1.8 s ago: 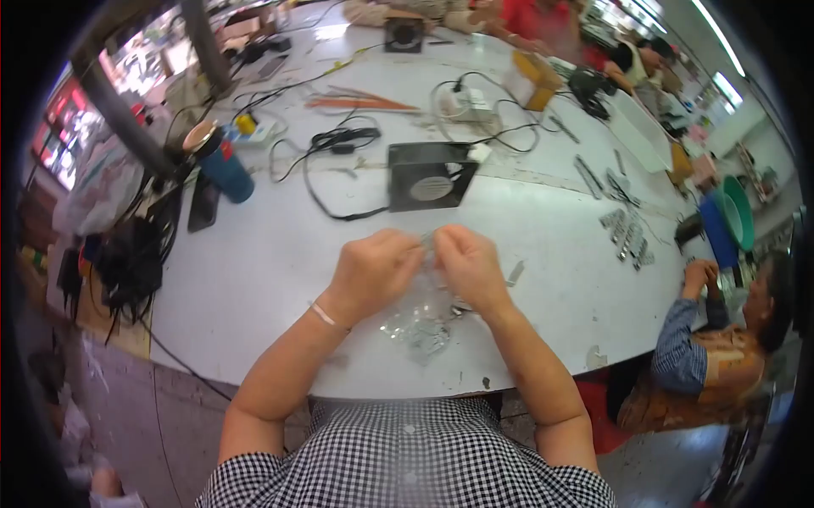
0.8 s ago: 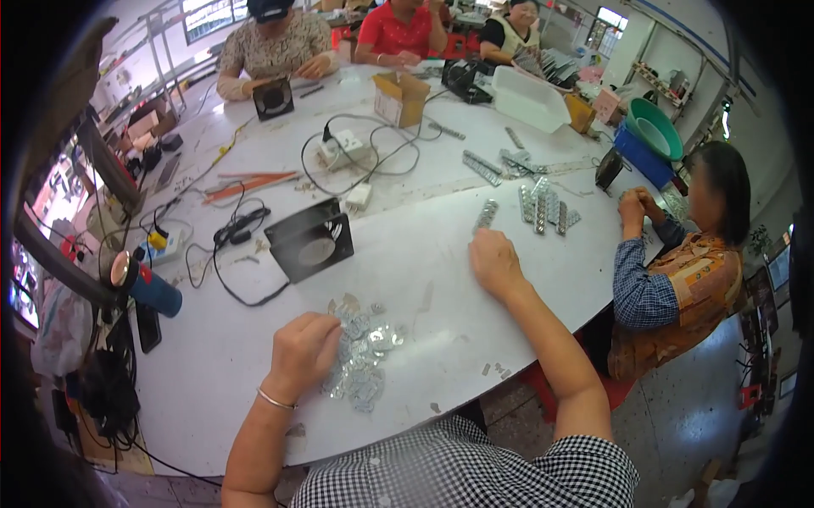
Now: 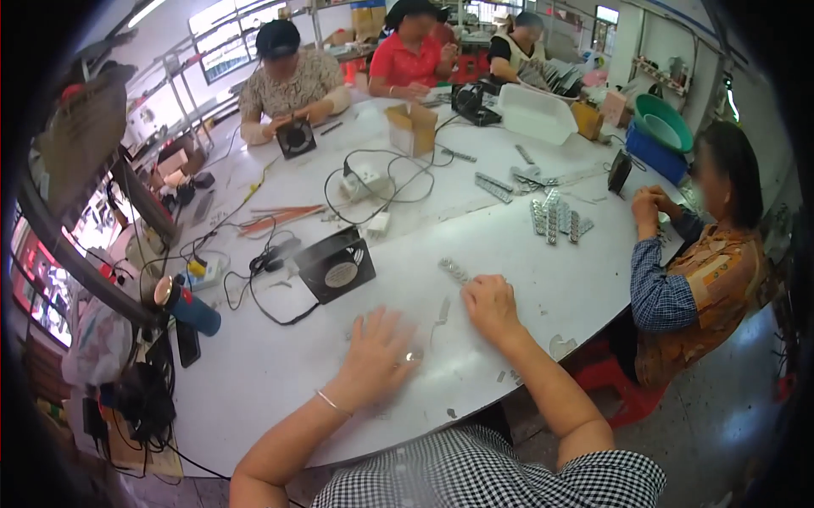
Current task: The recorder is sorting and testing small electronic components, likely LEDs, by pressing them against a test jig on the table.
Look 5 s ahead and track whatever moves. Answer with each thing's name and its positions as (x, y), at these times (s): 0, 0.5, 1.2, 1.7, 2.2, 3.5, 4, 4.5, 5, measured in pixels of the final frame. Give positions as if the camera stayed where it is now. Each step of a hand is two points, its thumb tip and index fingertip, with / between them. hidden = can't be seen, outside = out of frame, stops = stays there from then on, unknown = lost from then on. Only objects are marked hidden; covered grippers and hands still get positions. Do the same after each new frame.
strip of small LED circuit boards: (455, 273) (464, 268) (359, 327) (325, 347) (314, 340) (351, 346) (354, 339) (340, 337) (349, 327)
coin cell battery: hidden hidden (415, 299) (385, 330) hidden (380, 329) (379, 325) hidden hidden
pile of small silvery LED boards: (382, 349) (370, 372) stops
left hand: (415, 365)/(414, 325) (450, 331)/(456, 289) (365, 329)/(367, 299) (353, 343)/(358, 336) (322, 310)/(323, 294) (365, 344)/(365, 334) (368, 341)/(366, 333) (354, 353)/(357, 362) (351, 331)/(349, 309)
right hand: (467, 291)/(470, 292) (478, 285)/(477, 287) (419, 312)/(403, 319) (388, 326)/(378, 332) (373, 386)/(367, 384) (382, 328)/(379, 328) (381, 330)/(388, 333) (365, 334)/(365, 347) (374, 321)/(373, 328)

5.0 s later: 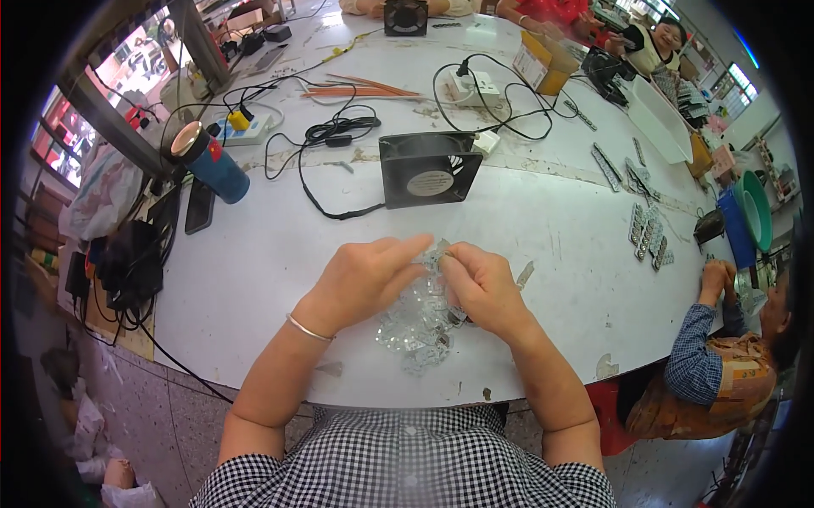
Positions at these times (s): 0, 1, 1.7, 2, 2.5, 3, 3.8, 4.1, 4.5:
left hand: (415, 265)/(425, 238) (412, 265)/(418, 251) (414, 266)/(413, 255) (411, 267)/(412, 262) (415, 271)/(415, 255) (418, 277)/(420, 257) (416, 269)/(418, 247) (411, 265)/(415, 242) (416, 266)/(420, 238)
right hand: (444, 262)/(438, 268) (440, 258)/(437, 257) (439, 258)/(432, 259) (428, 268)/(421, 264) (434, 261)/(430, 259) (435, 260)/(427, 265) (440, 260)/(433, 260) (452, 252)/(447, 258) (453, 252)/(443, 262)

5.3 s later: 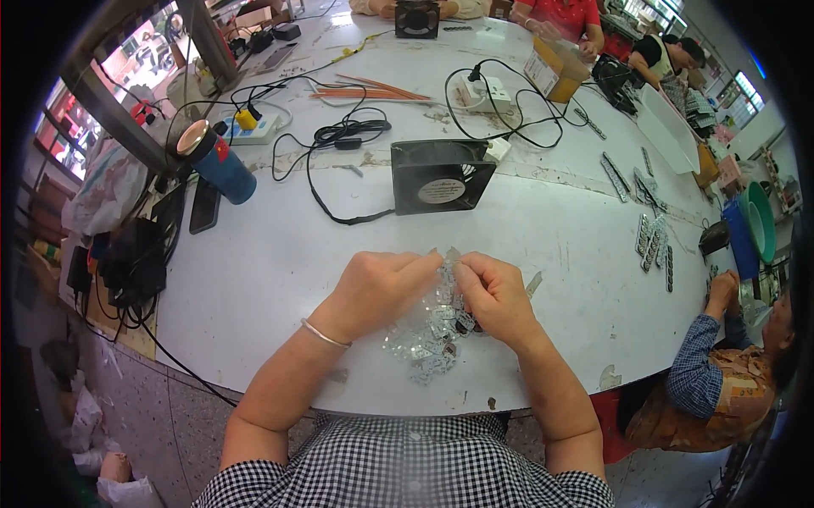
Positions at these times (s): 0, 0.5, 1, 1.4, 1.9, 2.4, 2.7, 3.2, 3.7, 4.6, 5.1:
left hand: (428, 279)/(436, 262) (434, 278)/(436, 265) (433, 276)/(437, 257) (427, 279)/(438, 262) (430, 270)/(438, 254) (435, 283)/(440, 269) (437, 286)/(436, 276) (441, 301)/(450, 220) (445, 311)/(465, 234) (427, 268)/(435, 248) (427, 278)/(438, 258)
right hand: (456, 269)/(448, 274) (460, 259)/(452, 268) (465, 257)/(456, 268) (455, 269)/(451, 276) (457, 262)/(451, 265) (461, 261)/(453, 267) (467, 270)/(462, 272) (446, 285)/(440, 283) (441, 296)/(434, 293) (467, 265)/(465, 264) (460, 270)/(455, 270)

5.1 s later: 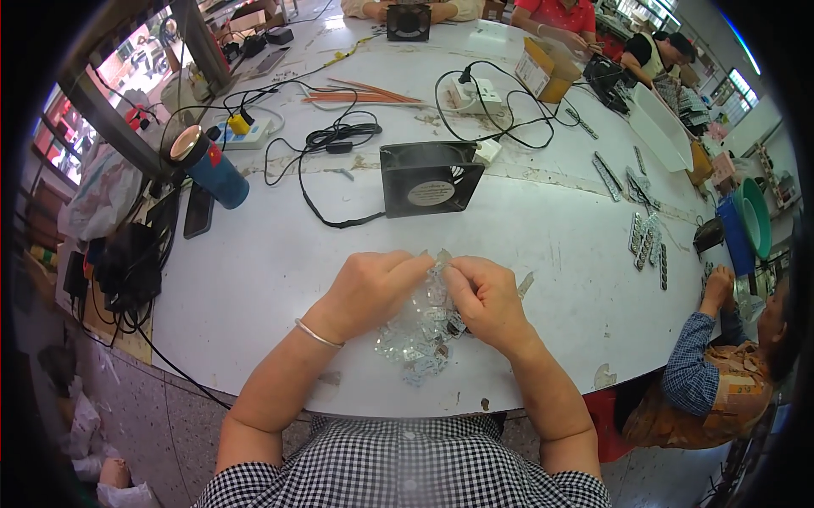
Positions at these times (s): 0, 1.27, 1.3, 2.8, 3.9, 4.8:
left hand: (417, 280)/(428, 260) (429, 281)/(430, 266) (428, 281)/(430, 265) (420, 314)/(455, 239) (417, 275)/(427, 255) (432, 277)/(431, 260)
right hand: (450, 271)/(446, 271) (456, 259)/(445, 261) (456, 259)/(446, 261) (427, 307)/(424, 303) (450, 271)/(440, 277) (453, 260)/(442, 263)

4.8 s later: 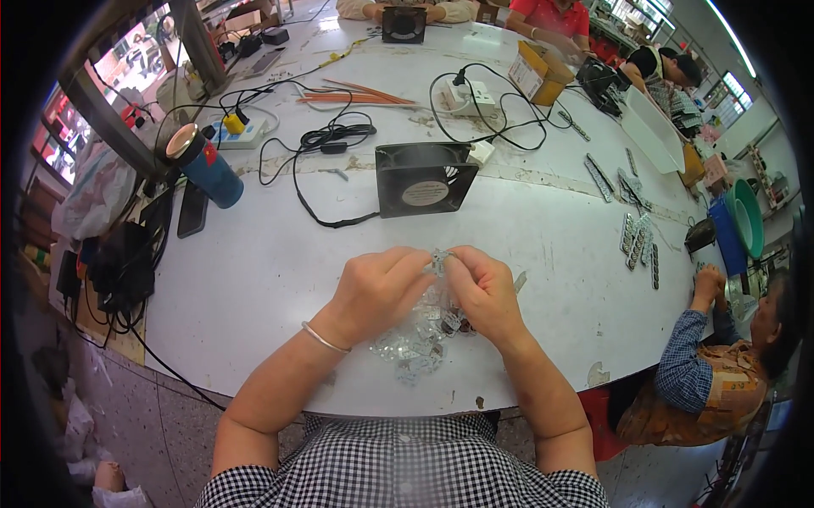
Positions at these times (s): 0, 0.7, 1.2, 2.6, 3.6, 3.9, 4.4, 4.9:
strip of small LED circuit boards: (438, 269) (439, 276) (421, 283) (427, 270) (433, 271) (438, 273) (421, 277) (417, 277)
left hand: (427, 276)/(426, 259) (428, 295)/(439, 251) (423, 303)/(446, 231) (402, 263)/(412, 258) (417, 274)/(421, 261) (422, 279)/(424, 269) (406, 296)/(438, 232) (405, 294)/(435, 225)
right hand: (448, 259)/(436, 262) (462, 267)/(452, 266) (432, 291)/(431, 299) (448, 267)/(438, 278) (446, 262)/(439, 268) (447, 258)/(437, 267) (440, 278)/(428, 276) (432, 281)/(425, 283)

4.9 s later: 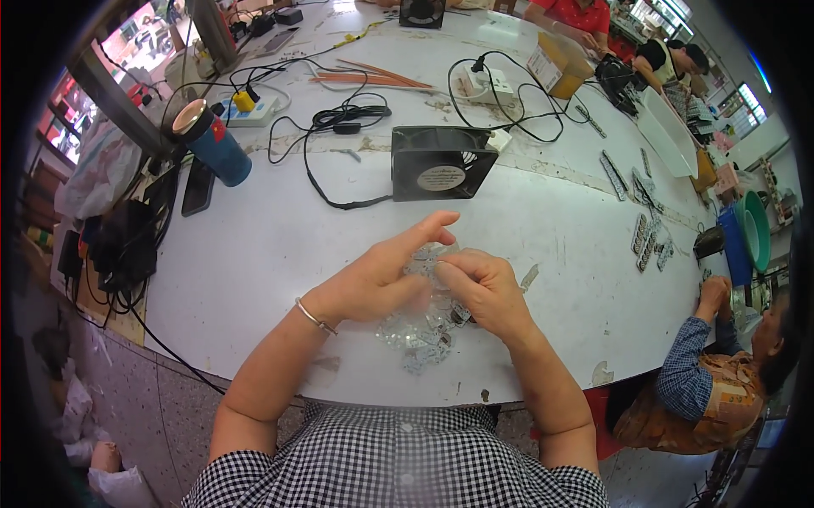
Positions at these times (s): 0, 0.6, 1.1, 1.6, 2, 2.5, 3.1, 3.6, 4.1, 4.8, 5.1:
strip of small LED circuit boards: (429, 264) (431, 263) (441, 263) (437, 255) (445, 261) (449, 252) (435, 248) (434, 262) (434, 262) (444, 259) (445, 260)
coin cell battery: hidden hidden hidden hidden hidden hidden (486, 235) (446, 262) (444, 260) hidden hidden
left hand: (415, 281)/(449, 212) (430, 283)/(452, 215) (428, 277)/(449, 247) (413, 251)/(433, 241) (426, 266)/(443, 247) (431, 261)/(438, 246) (424, 263)/(440, 250) (420, 272)/(455, 231) (424, 275)/(453, 224) (426, 266)/(439, 246) (424, 264)/(439, 248)
right hand: (444, 270)/(436, 271) (444, 273)/(438, 272) (448, 274)/(442, 280) (455, 259)/(442, 263) (455, 261)/(442, 262) (459, 250)/(450, 251) (492, 239)/(482, 232) (451, 269)/(437, 263) (443, 268)/(431, 269) (457, 262)/(455, 262) (457, 261)/(454, 260)

